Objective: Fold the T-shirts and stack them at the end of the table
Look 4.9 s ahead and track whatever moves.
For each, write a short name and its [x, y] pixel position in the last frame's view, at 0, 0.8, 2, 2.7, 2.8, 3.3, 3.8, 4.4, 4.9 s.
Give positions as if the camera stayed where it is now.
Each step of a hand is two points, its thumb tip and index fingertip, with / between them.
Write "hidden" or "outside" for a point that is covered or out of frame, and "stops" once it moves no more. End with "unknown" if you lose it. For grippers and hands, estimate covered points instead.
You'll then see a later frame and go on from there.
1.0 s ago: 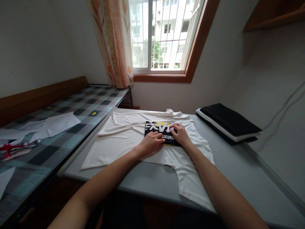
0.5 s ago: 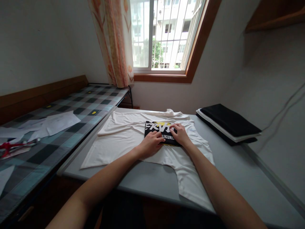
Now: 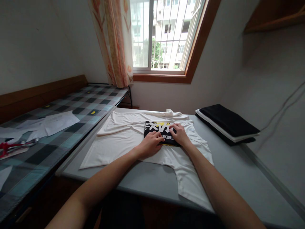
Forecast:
black T-shirt with white and yellow print: [163, 133] [163, 133] [163, 133] [163, 133] [163, 133] [163, 130] [162, 131] [178, 128] [255, 85]
left hand: [163, 145]/[165, 142] [162, 145]/[165, 142] [162, 145]/[164, 142] [162, 145]/[164, 142] [163, 145]/[164, 141] [162, 137]/[164, 135] [153, 142]/[158, 136] [161, 112]/[164, 110] [220, 84]/[220, 83]
right hand: [170, 129]/[168, 129] [170, 129]/[168, 128] [170, 129]/[168, 129] [170, 129]/[168, 129] [171, 128]/[169, 128] [172, 126]/[174, 128] [176, 138]/[174, 137] [198, 120]/[193, 120] [277, 95]/[274, 90]

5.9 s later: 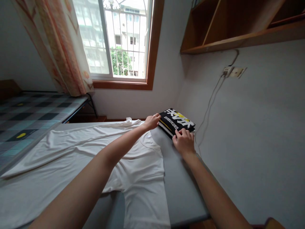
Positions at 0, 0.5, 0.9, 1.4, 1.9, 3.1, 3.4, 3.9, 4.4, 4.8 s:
white T-shirt: [92, 155] [112, 156] [108, 157] [110, 146] [109, 143] [107, 135] [104, 138] stops
left hand: [158, 123]/[161, 118] [111, 143]/[113, 136] [71, 149]/[67, 140] [84, 134]/[81, 127] [76, 130]/[79, 131] [79, 138]/[76, 131] [68, 143]/[68, 136] [72, 150]/[69, 140] [66, 146]/[58, 140] [64, 147]/[57, 140]
right hand: [176, 136]/[175, 132] [146, 134]/[147, 131] [130, 141]/[134, 132] [133, 130]/[138, 124] [136, 128]/[137, 125] [137, 131]/[140, 126] [142, 137]/[145, 133] [142, 143]/[144, 135] [143, 142]/[147, 134] [142, 140]/[145, 133]

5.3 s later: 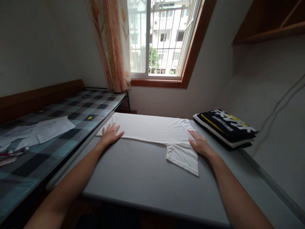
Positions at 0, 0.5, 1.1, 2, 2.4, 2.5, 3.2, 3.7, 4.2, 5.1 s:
left hand: [123, 132]/[120, 126] [150, 137]/[153, 138] [175, 166]/[175, 157] [174, 146]/[174, 146] [170, 142]/[174, 143] [169, 141]/[174, 145] [165, 138]/[167, 135] [170, 146]/[172, 144] [169, 145]/[169, 145] [167, 142]/[167, 141]
right hand: [190, 139]/[187, 132] [190, 139]/[186, 134] [189, 139]/[186, 134] [185, 143]/[182, 143] [188, 159]/[180, 149] [187, 153]/[184, 151] [187, 138]/[187, 139] [181, 138]/[179, 133] [174, 137]/[172, 132] [190, 138]/[192, 141]

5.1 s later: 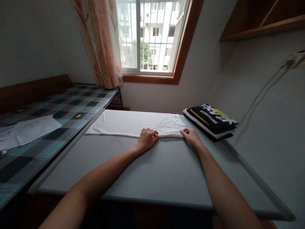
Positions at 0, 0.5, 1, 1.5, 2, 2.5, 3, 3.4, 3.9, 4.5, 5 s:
left hand: [158, 136]/[158, 136] [157, 137]/[159, 136] [155, 133]/[156, 131] [158, 129]/[156, 125] [163, 125]/[159, 126] [162, 122]/[159, 122] [164, 128]/[163, 125] [165, 147]/[166, 135] [159, 137]/[157, 128] [161, 140]/[160, 140] [164, 142]/[162, 140]
right hand: [180, 132]/[182, 134] [181, 133]/[182, 135] [181, 134]/[181, 135] [181, 134]/[181, 135] [181, 134]/[181, 135] [180, 132]/[181, 134] [180, 130]/[181, 134] [181, 130]/[182, 133] [163, 136]/[164, 129] [170, 134]/[172, 127] [164, 136]/[164, 129]

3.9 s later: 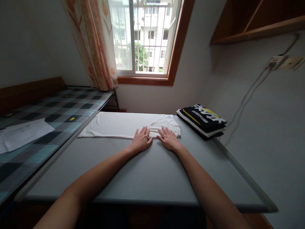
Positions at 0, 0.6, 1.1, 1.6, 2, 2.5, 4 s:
left hand: [152, 138]/[150, 129] [154, 140]/[154, 141] [157, 142]/[155, 140] [149, 142]/[149, 133] [108, 137]/[108, 130] [93, 134]/[93, 135] [82, 134]/[83, 133]
right hand: [157, 136]/[158, 130] [163, 134]/[166, 127] [158, 137]/[158, 130] [167, 138]/[167, 136] [176, 138]/[172, 137] [176, 136]/[174, 136] [178, 133]/[177, 133]

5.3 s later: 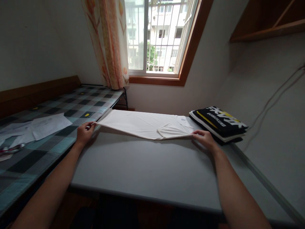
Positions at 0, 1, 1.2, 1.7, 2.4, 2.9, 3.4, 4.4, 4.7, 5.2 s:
left hand: [96, 124]/[96, 124] [89, 122]/[89, 122] [89, 122]/[89, 122] [99, 125]/[99, 124] [99, 118]/[98, 118] [103, 123]/[101, 123] [100, 124]/[99, 120] [101, 123]/[102, 121] stops
right hand: [192, 135]/[192, 136] [196, 136]/[193, 137] [197, 140]/[197, 142] [191, 134]/[191, 135] [192, 130]/[191, 131] [190, 131]/[190, 132] [191, 132]/[192, 133] stops

